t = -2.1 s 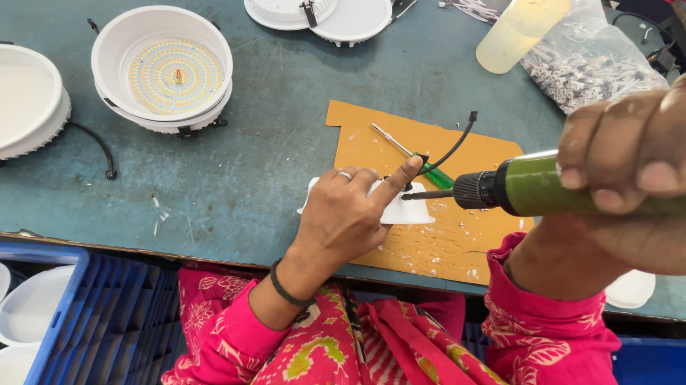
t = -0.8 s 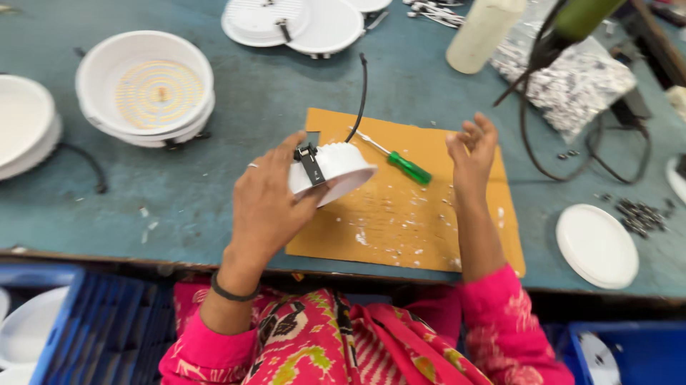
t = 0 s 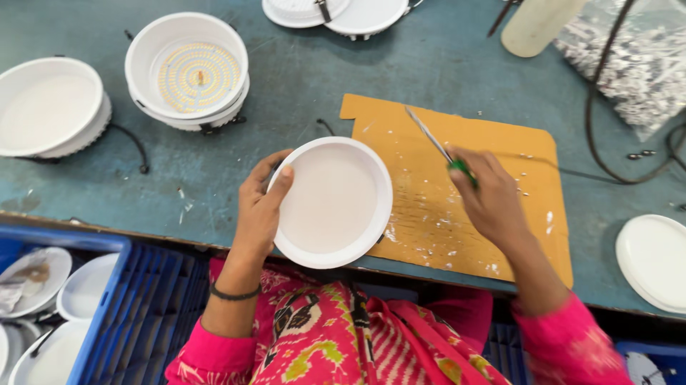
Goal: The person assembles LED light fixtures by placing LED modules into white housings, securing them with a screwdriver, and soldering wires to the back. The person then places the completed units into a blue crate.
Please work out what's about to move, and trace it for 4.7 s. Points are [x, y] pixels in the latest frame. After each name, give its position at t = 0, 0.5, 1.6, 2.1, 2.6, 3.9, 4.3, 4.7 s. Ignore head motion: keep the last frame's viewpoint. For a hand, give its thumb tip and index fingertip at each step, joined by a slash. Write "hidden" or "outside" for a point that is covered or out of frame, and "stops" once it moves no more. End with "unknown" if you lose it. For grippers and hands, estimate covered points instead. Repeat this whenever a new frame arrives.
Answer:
green-handled screwdriver: [450, 158] [459, 204] [460, 190] [464, 169] [431, 222] [373, 282] [360, 292] [388, 231]
white round LED light housing: [330, 201] [362, 207] [373, 208] [366, 208] [357, 193] [342, 192] [321, 186] [305, 169]
white diffuser disc: [330, 200] [365, 211] [375, 212] [362, 209] [351, 192] [339, 196] [312, 191] [314, 160]
left hand: [291, 170]/[294, 156] [358, 182]/[344, 150] [369, 190]/[360, 155] [338, 204]/[350, 155] [340, 173]/[335, 141] [314, 223]/[289, 191] [279, 207]/[254, 182] [270, 179]/[249, 172]
right hand: [454, 173]/[455, 153] [482, 238]/[454, 197] [467, 229]/[444, 192] [486, 191]/[438, 167] [446, 252]/[435, 222] [374, 310]/[363, 286] [364, 320]/[358, 295] [388, 255]/[385, 230]

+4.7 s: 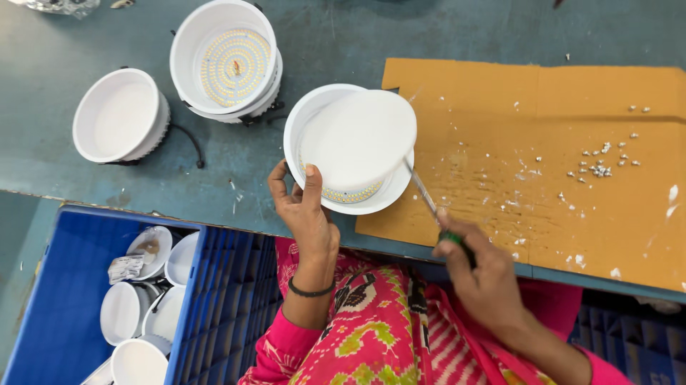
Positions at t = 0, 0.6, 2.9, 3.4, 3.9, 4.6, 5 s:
green-handled screwdriver: [439, 219] [480, 149] hidden [460, 105] stops
white round LED light housing: [345, 153] [318, 109] [458, 163] [483, 157] [414, 175] [473, 166] [486, 126]
white diffuser disc: [358, 139] hidden [387, 108] stops
white round LED light housing: hidden hidden [105, 368] [270, 185] [310, 152] [321, 159] [290, 184]
white diffuser disc: hidden hidden hidden [273, 190] [311, 155] [321, 160] [297, 183]
left hand: [310, 167]/[292, 159] [332, 146]/[297, 126] [111, 336]/[102, 347] [301, 244]/[293, 246] [339, 201]/[318, 176] [276, 127]/[289, 124] [240, 191]/[261, 169]
right hand: [442, 243]/[439, 213] [461, 159]/[458, 141] unknown

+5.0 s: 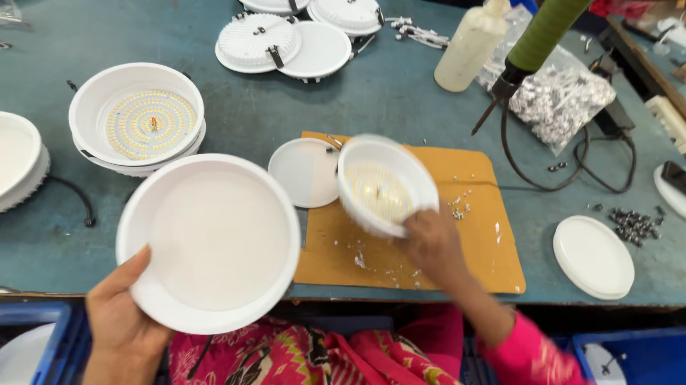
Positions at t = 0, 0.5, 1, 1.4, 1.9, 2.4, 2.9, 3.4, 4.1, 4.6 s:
green electric screwdriver: [539, 37] [539, 37] [539, 37] [539, 37] [508, 30] [564, 186] [552, 198] [552, 174] outside outside
white round LED light housing: [386, 187] [394, 129] stops
white round LED light housing: [209, 243] [332, 223] [335, 234] [369, 246] [373, 235] [381, 239] [381, 237] [384, 232] [382, 225] [352, 231]
white diffuser disc: [217, 242] [338, 237] hidden hidden hidden hidden hidden hidden hidden hidden
left hand: [148, 253]/[173, 229] [307, 229]/[300, 196] [338, 251]/[327, 191] [334, 258]/[360, 197] [347, 252]/[368, 191] [371, 249]/[396, 191] [374, 244]/[397, 188] [391, 237]/[409, 185] [384, 227]/[408, 181] [320, 244]/[331, 189]
right hand: [398, 237]/[402, 225] [420, 140]/[435, 129] [341, 260]/[343, 217] [361, 187]/[347, 191] outside [670, 184]/[664, 181] [654, 205]/[656, 205] outside/[649, 137] [406, 219]/[400, 213] [410, 207]/[408, 199]

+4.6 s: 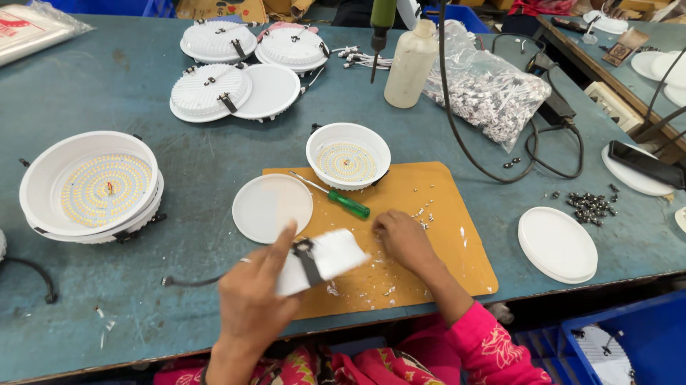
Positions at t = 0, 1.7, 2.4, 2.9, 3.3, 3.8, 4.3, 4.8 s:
green electric screwdriver: [383, 16] [392, 44] [453, 47] [510, 51] [589, 214] [599, 237] [593, 219] [554, 225]
white round LED light housing: [316, 262] [326, 275] [326, 274] [324, 268] [325, 262] [322, 268] stops
left hand: [288, 280]/[287, 226] [316, 287]/[327, 229] [332, 285]/[345, 231] [334, 274]/[337, 222] [344, 265]/[357, 209] [352, 264]/[369, 214] [354, 261]/[371, 213] [361, 260]/[382, 218]
right hand: [378, 225]/[376, 217] [428, 17]/outside outside [477, 42]/[551, 0] [606, 211]/[656, 180] [586, 221]/[682, 241] [578, 214]/[612, 236] [559, 208]/[609, 202]

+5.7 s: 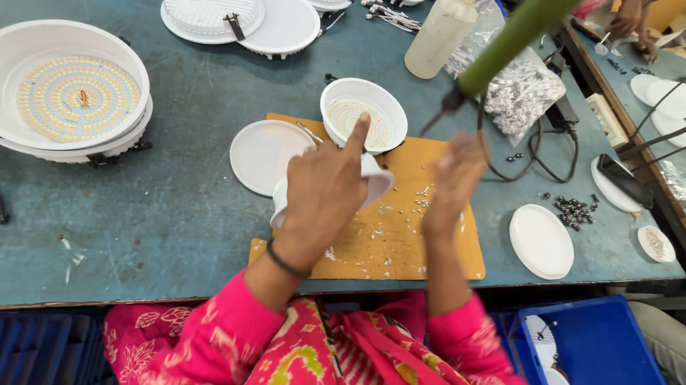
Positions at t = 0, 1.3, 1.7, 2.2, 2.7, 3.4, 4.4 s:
green-handled screwdriver: [311, 133] [334, 156] [343, 243] [307, 179] [310, 186] [352, 163] [267, 160]
white round LED light housing: [338, 190] [231, 230] [237, 221] [222, 224] [229, 216] [233, 195] [251, 200]
white diffuser disc: hidden [228, 231] [232, 223] [220, 226] [228, 218] [231, 196] [247, 203]
left hand: [376, 176]/[362, 111] [175, 196]/[178, 183] [199, 182]/[202, 166] [227, 149]/[214, 160] [245, 145]/[236, 149] [273, 136]/[264, 137] [198, 183]/[190, 163]
right hand: [442, 157]/[475, 134] [349, 160]/[345, 143] [364, 244]/[358, 225] [335, 191]/[295, 162] [330, 199]/[288, 166] [361, 180]/[328, 153] [314, 141]/[316, 142]

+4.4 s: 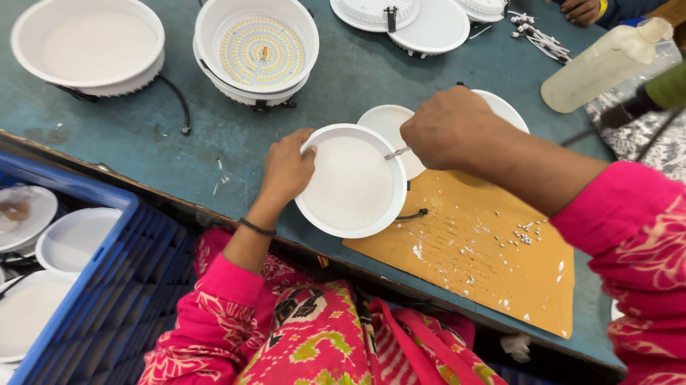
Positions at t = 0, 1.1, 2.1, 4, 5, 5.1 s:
green-handled screwdriver: [407, 150] [445, 195] [438, 241] hidden [390, 95] [391, 102]
white round LED light housing: [350, 181] [342, 184] [318, 122] hidden [370, 74] [366, 73]
white diffuser disc: [348, 182] [328, 185] stops
left hand: [316, 151]/[314, 132] [309, 149]/[279, 117] [318, 157]/[320, 137] outside unknown
right hand: [439, 144]/[436, 146] [459, 208]/[447, 195] [445, 254]/[442, 235] unknown

